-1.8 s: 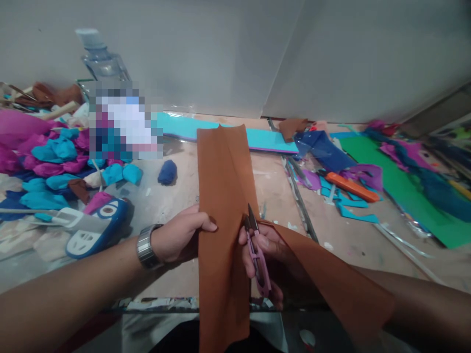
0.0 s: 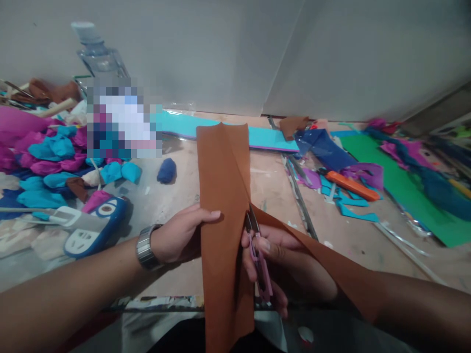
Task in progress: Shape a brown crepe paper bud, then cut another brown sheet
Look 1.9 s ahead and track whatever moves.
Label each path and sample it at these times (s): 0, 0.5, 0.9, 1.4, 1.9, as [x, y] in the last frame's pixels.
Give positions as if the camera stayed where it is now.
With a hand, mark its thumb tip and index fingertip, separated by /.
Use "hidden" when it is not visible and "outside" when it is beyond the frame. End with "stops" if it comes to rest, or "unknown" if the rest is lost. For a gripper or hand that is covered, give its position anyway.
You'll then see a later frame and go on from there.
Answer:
left hand: [224, 218]/[243, 215] [228, 229]/[244, 223] [224, 197]/[243, 220] [226, 208]/[238, 217] [227, 218]/[244, 219]
right hand: [254, 238]/[243, 247] [258, 225]/[244, 235] [256, 239]/[246, 243] [255, 252]/[243, 248] [259, 257]/[240, 257]

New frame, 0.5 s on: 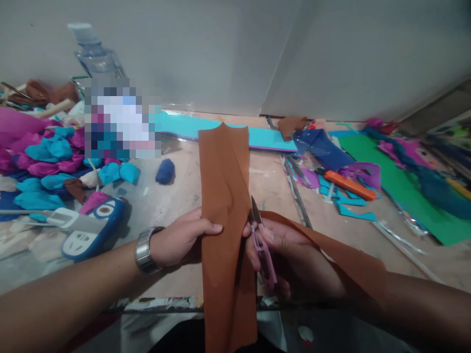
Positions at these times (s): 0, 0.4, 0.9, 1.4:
pink thread snips: [262, 245] [257, 250] [254, 255] [263, 254]
left hand: [226, 229]/[243, 224] [222, 197]/[242, 220] [225, 209]/[236, 217] [225, 219]/[242, 219]
right hand: [256, 225]/[242, 235] [254, 239]/[244, 243] [253, 252]/[242, 248] [257, 257]/[239, 257]

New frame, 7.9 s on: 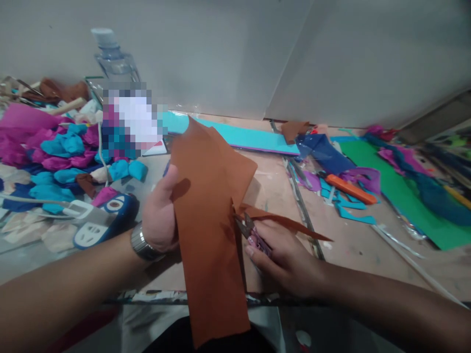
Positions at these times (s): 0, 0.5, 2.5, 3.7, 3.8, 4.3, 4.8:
brown crepe paper sheet: [210, 221] hidden [221, 234] stops
pink thread snips: [255, 238] [255, 238] [250, 252] [254, 249] stops
right hand: [249, 246]/[260, 252] [250, 244]/[262, 251] [243, 257]/[245, 265] [251, 252]/[252, 271] [250, 253]/[249, 269] [244, 258]/[251, 271] [248, 254]/[244, 268]

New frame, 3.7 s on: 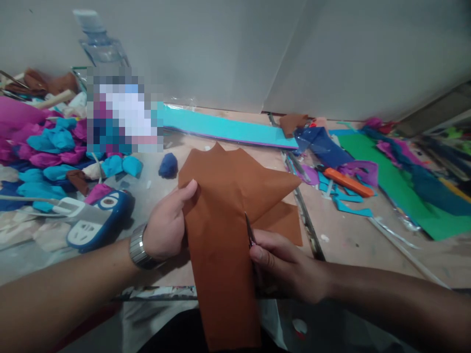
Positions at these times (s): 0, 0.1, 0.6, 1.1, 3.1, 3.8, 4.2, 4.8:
brown crepe paper sheet: [220, 231] [220, 231] [219, 230] [219, 231] [208, 234] [199, 225] [198, 224] [199, 228]
pink thread snips: [252, 243] [252, 243] [249, 246] [251, 243] [241, 242] [232, 228] stops
right hand: [248, 246]/[250, 265] [248, 248]/[247, 263] [242, 252]/[249, 265] [246, 249]/[243, 263] [232, 244]/[230, 252] [221, 233]/[227, 238] [225, 232]/[229, 229] [227, 231]/[231, 233]

